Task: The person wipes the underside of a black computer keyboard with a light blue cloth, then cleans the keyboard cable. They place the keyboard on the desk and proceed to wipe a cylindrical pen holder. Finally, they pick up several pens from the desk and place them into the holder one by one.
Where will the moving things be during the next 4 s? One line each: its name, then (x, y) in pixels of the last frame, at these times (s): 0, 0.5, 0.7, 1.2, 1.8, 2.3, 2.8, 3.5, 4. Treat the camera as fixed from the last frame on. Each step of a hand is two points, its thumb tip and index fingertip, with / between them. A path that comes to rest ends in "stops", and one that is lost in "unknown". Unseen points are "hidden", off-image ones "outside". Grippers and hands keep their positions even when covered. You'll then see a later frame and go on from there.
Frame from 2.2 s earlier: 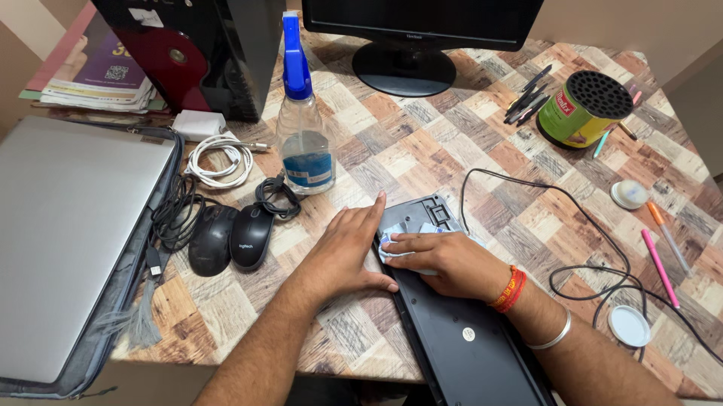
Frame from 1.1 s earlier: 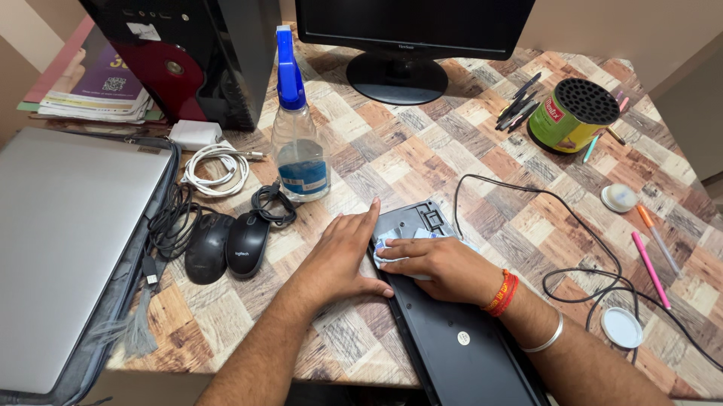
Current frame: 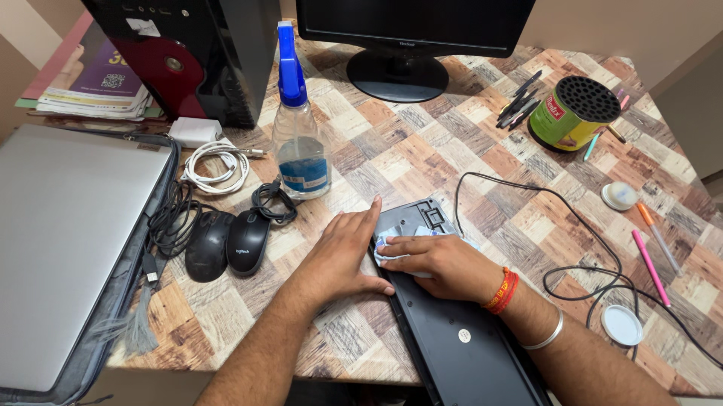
light blue cloth: (402, 242) (401, 241) (400, 241) (399, 240) (399, 239) (400, 239) (398, 240) (422, 283) (415, 268)
left hand: (391, 300)/(375, 196) (388, 299)/(374, 195) (388, 299)/(372, 196) (389, 299)/(372, 197) (390, 299)/(372, 197) (389, 299)/(373, 197) (388, 301)/(371, 198) (381, 308)/(373, 197) (370, 268)/(373, 199)
right hand: (412, 278)/(388, 270) (409, 276)/(389, 269) (409, 275)/(384, 267) (404, 273)/(380, 265) (403, 274)/(379, 264) (407, 273)/(382, 265) (408, 273)/(382, 264) (449, 291)/(422, 307) (435, 294)/(399, 297)

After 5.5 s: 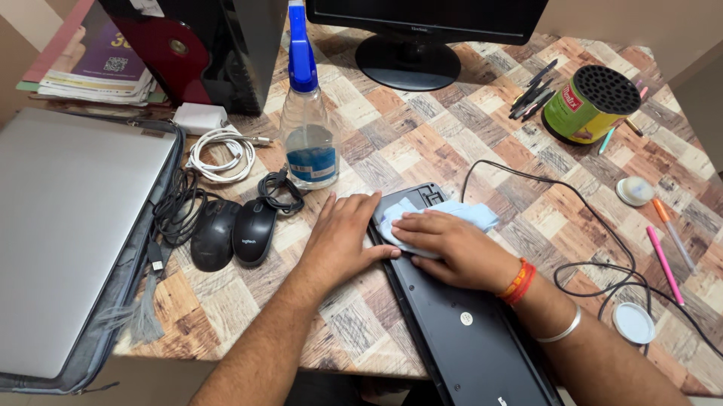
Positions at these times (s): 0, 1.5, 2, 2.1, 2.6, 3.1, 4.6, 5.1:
black computer keyboard: (462, 309) (456, 305) (436, 294) (434, 294) (426, 293) (428, 291) (391, 285) (378, 304)
light blue cloth: (432, 222) (417, 239) (415, 277) (417, 266) (427, 217) (549, 219) (478, 155) (444, 169)
black keyboard cable: (592, 218) (592, 218) (592, 218) (592, 218) (592, 218) (593, 214) (583, 185) (566, 195)
left hand: (398, 258)/(376, 192) (382, 246)/(380, 188) (363, 224)/(362, 179) (359, 223)/(360, 180) (405, 256)/(385, 195) (400, 243)/(393, 211) (415, 196)/(414, 189) (396, 220)/(390, 220)
right hand: (420, 256)/(394, 230) (439, 251)/(416, 252) (436, 288)/(413, 295) (443, 265)/(417, 269) (451, 237)/(419, 228) (477, 192)/(459, 172) (474, 162)/(490, 141) (449, 186)/(452, 173)

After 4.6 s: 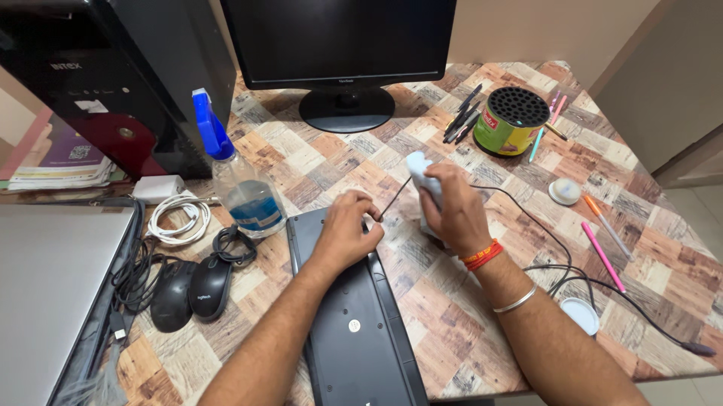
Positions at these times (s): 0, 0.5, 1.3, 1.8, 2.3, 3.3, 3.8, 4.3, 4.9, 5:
black computer keyboard: (354, 316) (342, 334) (335, 341) (331, 335) stops
light blue cloth: (424, 183) (395, 199) (387, 265) (392, 247) (393, 234) (397, 217) (393, 216) (425, 203) (391, 224) (395, 214)
black keyboard cable: (508, 200) (496, 212) (486, 215) (489, 231) (487, 228) (478, 228) (469, 218) (375, 200) (365, 217) (365, 211)
left hand: (377, 227)/(376, 220) (363, 251)/(358, 252) (368, 261)/(364, 254) (373, 247)/(369, 240) (355, 241)/(352, 206) (344, 222)/(344, 221) (362, 226)/(362, 195) (329, 216)/(344, 201) (355, 223)/(374, 194) (352, 218)/(364, 191)
right hand: (422, 189)/(431, 169) (402, 214)/(402, 202) (386, 257)/(375, 238) (390, 236)/(380, 222) (398, 226)/(389, 216) (399, 214)/(394, 204) (396, 215)/(391, 207) (422, 198)/(418, 187) (395, 216)/(388, 204) (399, 212)/(395, 198)

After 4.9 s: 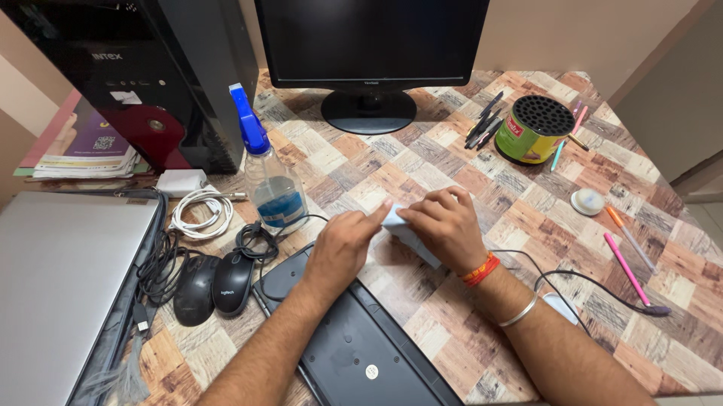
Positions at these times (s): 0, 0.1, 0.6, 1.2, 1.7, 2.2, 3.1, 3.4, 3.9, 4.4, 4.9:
light blue cloth: (404, 230) (409, 220) (430, 199) (425, 217) (397, 224) (412, 212) (416, 217) (401, 225) (415, 217) (390, 234) (402, 225)
black keyboard cable: (382, 222) (382, 217) (384, 200) (378, 201) (373, 223) (380, 221) (381, 221) (371, 228) (380, 225) (372, 236) (364, 228)
left hand: (369, 228)/(389, 200) (366, 224)/(379, 197) (339, 222)/(352, 190) (345, 218)/(343, 213) (366, 234)/(367, 224) (367, 230)/(353, 233) (359, 231)/(365, 220) (341, 238)/(353, 201) (367, 240)/(372, 192) (377, 244)/(377, 223) (343, 234)/(344, 231)
right hand: (409, 223)/(402, 211) (413, 218)/(409, 204) (436, 200)/(434, 192) (436, 204)/(434, 199) (406, 229)/(398, 207) (421, 209)/(416, 197) (426, 216)/(416, 205) (412, 224)/(401, 215) (419, 214)/(416, 204) (404, 236)/(393, 226) (412, 224)/(406, 216)

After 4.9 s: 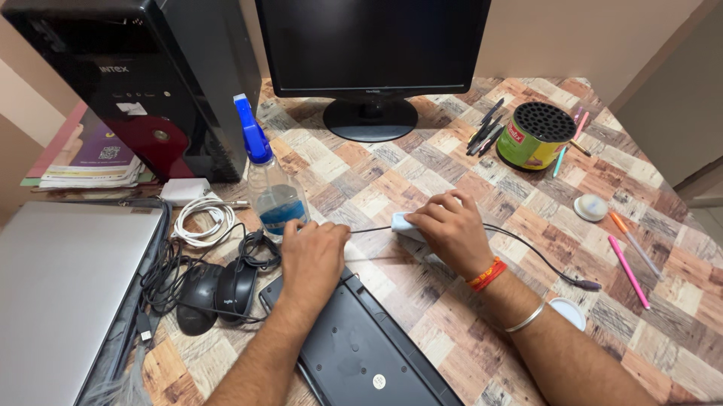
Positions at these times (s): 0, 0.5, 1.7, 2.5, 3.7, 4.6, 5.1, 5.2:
light blue cloth: (406, 227) (402, 224) (401, 229) (415, 226) (406, 232) (426, 242) (402, 257) (404, 263)
black keyboard cable: (367, 230) (376, 228) (297, 249) (269, 256) (237, 282) stops
left hand: (346, 236)/(347, 233) (358, 240)/(373, 210) (365, 237)/(372, 228) (357, 237)/(368, 227) (356, 233)/(364, 225) (369, 226)/(373, 215) (382, 242)/(387, 231) (379, 245)/(386, 236)
right hand: (415, 226)/(409, 217) (413, 221)/(406, 214) (410, 227)/(403, 216) (424, 222)/(415, 210) (422, 214)/(411, 208) (434, 224)/(437, 204) (408, 249)/(400, 230) (407, 243)/(401, 232)

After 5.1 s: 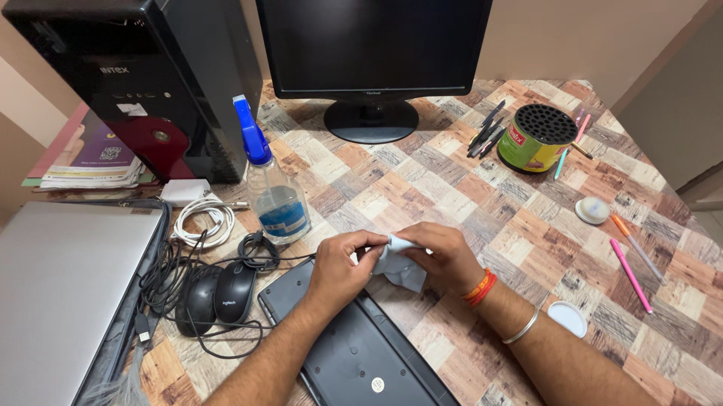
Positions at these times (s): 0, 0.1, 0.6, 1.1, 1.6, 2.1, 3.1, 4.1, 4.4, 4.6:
light blue cloth: (400, 263) (402, 269) (414, 266) (407, 276) (410, 280) (409, 272) (410, 274) (426, 284) (420, 269) (413, 266)
left hand: (380, 248)/(385, 237) (378, 251)/(384, 242) (371, 236)/(374, 227) (387, 252)/(385, 245) (375, 243)/(385, 237) (387, 254)/(392, 242) (387, 260)/(391, 251) (384, 256)/(387, 246) (383, 247)/(384, 236) (384, 245)/(385, 238)
right hand: (406, 255)/(398, 236) (406, 250)/(399, 238) (413, 244)/(417, 214) (408, 255)/(404, 241) (413, 254)/(410, 241) (410, 259)/(413, 247) (406, 263)/(399, 250) (413, 252)/(410, 246) (413, 254)/(415, 238) (409, 259)/(411, 246)

